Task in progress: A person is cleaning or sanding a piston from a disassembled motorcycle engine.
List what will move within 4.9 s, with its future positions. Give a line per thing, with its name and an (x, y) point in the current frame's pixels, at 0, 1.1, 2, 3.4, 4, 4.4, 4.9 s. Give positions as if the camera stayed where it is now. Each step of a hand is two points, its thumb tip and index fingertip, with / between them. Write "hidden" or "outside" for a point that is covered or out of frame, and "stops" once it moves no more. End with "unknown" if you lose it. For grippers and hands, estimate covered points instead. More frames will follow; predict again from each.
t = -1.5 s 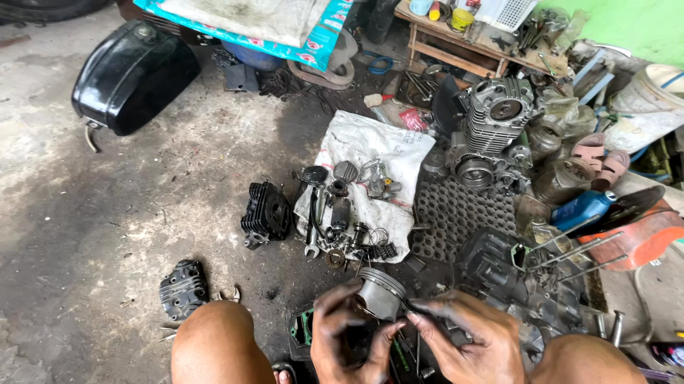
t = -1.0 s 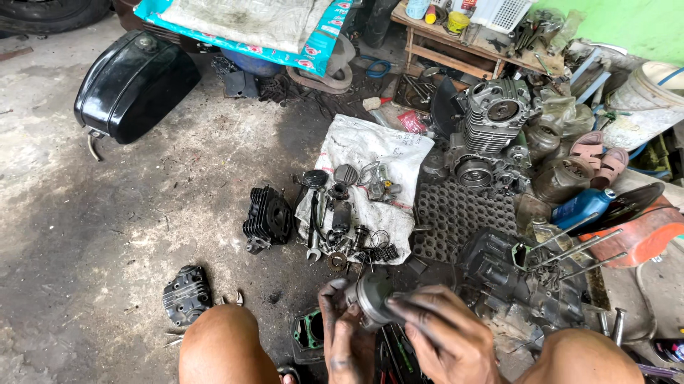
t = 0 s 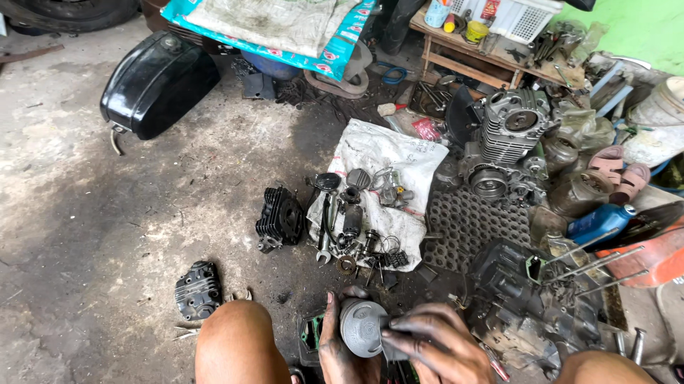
folded gray sandpaper piece: (394, 343) (406, 307) (422, 305) (390, 328) (398, 327) (396, 324) (389, 327)
left hand: (329, 296)/(359, 296) (343, 295)/(369, 298) (343, 297)/(369, 302) (337, 300)/(363, 298) (337, 305)/(369, 306) stops
right hand: (398, 369)/(387, 334) (395, 329)/(408, 287) (414, 316)/(412, 302) (387, 327)/(379, 313) (399, 322)/(383, 310) (401, 325)/(383, 312) (391, 339)/(380, 324)

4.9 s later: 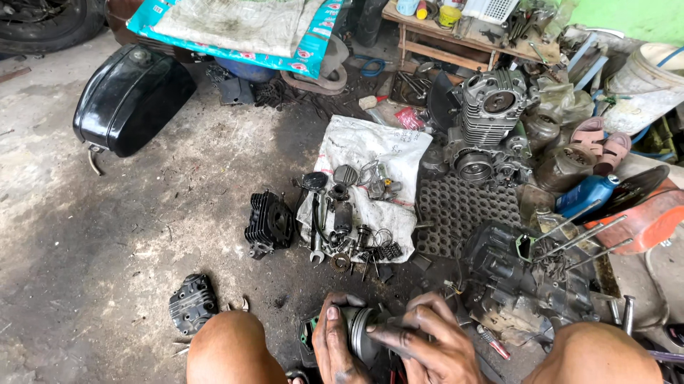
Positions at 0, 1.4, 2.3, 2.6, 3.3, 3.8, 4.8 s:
gray metal piston: (362, 334) (351, 320) (364, 326) (369, 330) (369, 318) (367, 331) (357, 320)
folded gray sandpaper piece: (385, 331) (369, 337) (389, 314) (386, 314) (385, 313) (389, 335) (364, 306)
left hand: (332, 311)/(366, 309) (316, 307)/(342, 299) (337, 302)/(355, 298) (342, 304)/(362, 300) (331, 296)/(367, 290) (343, 300)/(371, 308) (324, 310)/(360, 303)
right hand: (387, 343)/(375, 328) (374, 342)/(354, 324) (382, 338)/(384, 301) (378, 348)/(378, 304) (379, 327)/(377, 315) (371, 348)/(377, 332) (356, 330)/(364, 315)

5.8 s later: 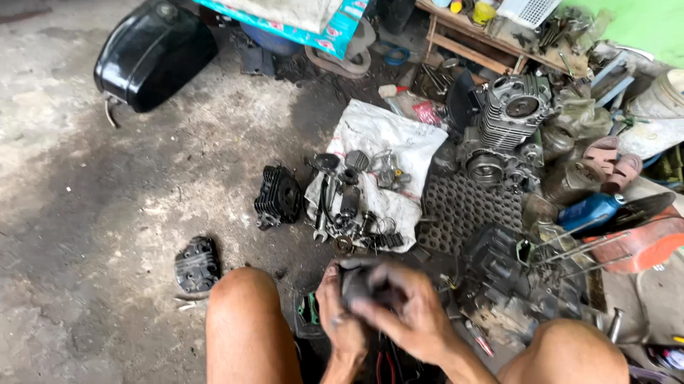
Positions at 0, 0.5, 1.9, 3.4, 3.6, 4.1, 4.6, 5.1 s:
gray metal piston: (356, 288) (353, 286) (360, 296) (362, 298) (364, 300) (369, 298) (369, 301) (375, 299)
folded gray sandpaper piece: (376, 288) (381, 293) (385, 283) (384, 286) (385, 280) (385, 282) (394, 292) (397, 292)
left hand: (329, 279)/(362, 273) (331, 274)/(337, 256) (336, 279)/(342, 266) (349, 289)/(349, 268) (379, 299)/(343, 267) (359, 285)/(355, 264) (351, 281)/(369, 267) (350, 281)/(370, 268)
right hand: (356, 303)/(363, 299) (366, 306)/(377, 302) (366, 299)/(366, 288) (364, 311)/(373, 302) (371, 295)/(374, 280) (370, 299)/(375, 284) (374, 312)/(381, 291) (377, 311)/(380, 296)

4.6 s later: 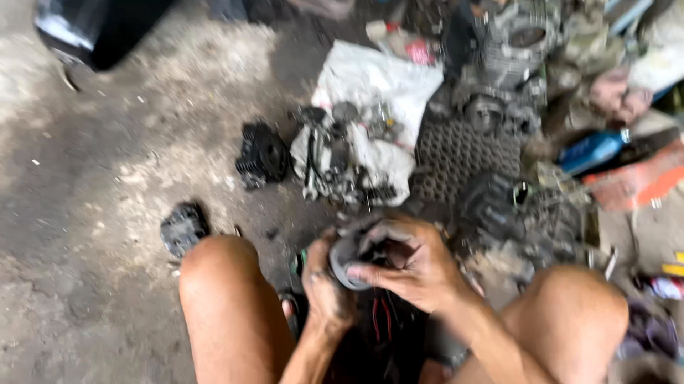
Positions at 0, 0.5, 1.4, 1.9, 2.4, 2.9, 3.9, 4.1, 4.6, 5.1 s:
gray metal piston: (351, 262) (357, 260) (350, 253) (350, 298) (404, 276) (394, 308) (414, 287) (385, 278) (380, 271) (382, 271)
folded gray sandpaper piece: (372, 254) (377, 253) (415, 205) (456, 258) (451, 267) (449, 292) (447, 262) (424, 276) (415, 271) (413, 253)
left hand: (330, 243)/(350, 227) (329, 243)/(351, 228) (324, 236)/(347, 228) (331, 281)/(344, 274) (364, 245)/(398, 232) (352, 269)/(384, 270) (384, 256)/(420, 266) (355, 240)/(379, 249) (350, 237)/(367, 234) (350, 242)/(377, 242)
right hand: (351, 276)/(357, 254) (356, 274)/(358, 258) (405, 218)/(410, 209) (463, 263)/(470, 256) (438, 277)/(448, 260) (430, 307)/(424, 289) (443, 266)/(456, 263) (417, 278)/(438, 280) (403, 275)/(427, 275) (397, 261)/(409, 261)

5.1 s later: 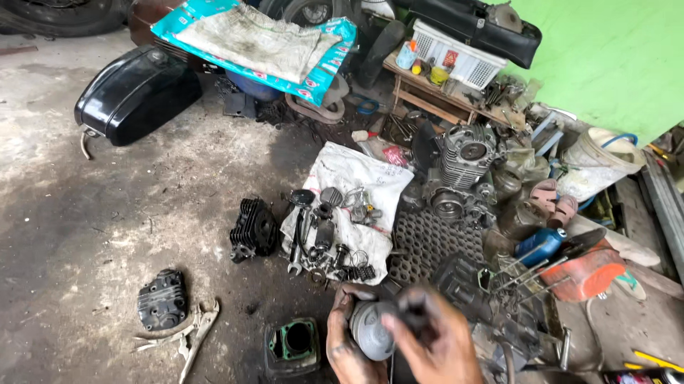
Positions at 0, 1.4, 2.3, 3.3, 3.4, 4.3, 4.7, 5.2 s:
gray metal piston: (372, 330) (390, 324) (368, 321) (360, 316) (359, 317) (368, 322) (370, 324) (374, 324)
folded gray sandpaper piece: (398, 313) (412, 344) (452, 344) (419, 332) (420, 326) (421, 336) stops
left hand: (346, 303)/(369, 304) (362, 300)/(384, 301) (329, 285)/(366, 294) (301, 280)/(357, 288) (301, 279)/(356, 289) (315, 280)/(367, 298) (318, 279)/(370, 300) (322, 279)/(373, 301)
right hand: (385, 319)/(395, 320) (408, 353)/(401, 350) (452, 325)/(438, 337) (400, 334)/(462, 246) (401, 331)/(411, 311) (402, 338)/(439, 338) (400, 336)/(442, 340) (404, 332)/(429, 334)

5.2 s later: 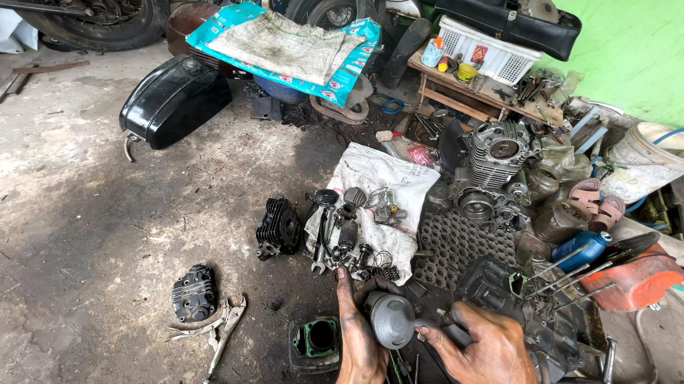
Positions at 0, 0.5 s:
right hand: (423, 329)/(449, 331) (450, 322)/(469, 344)

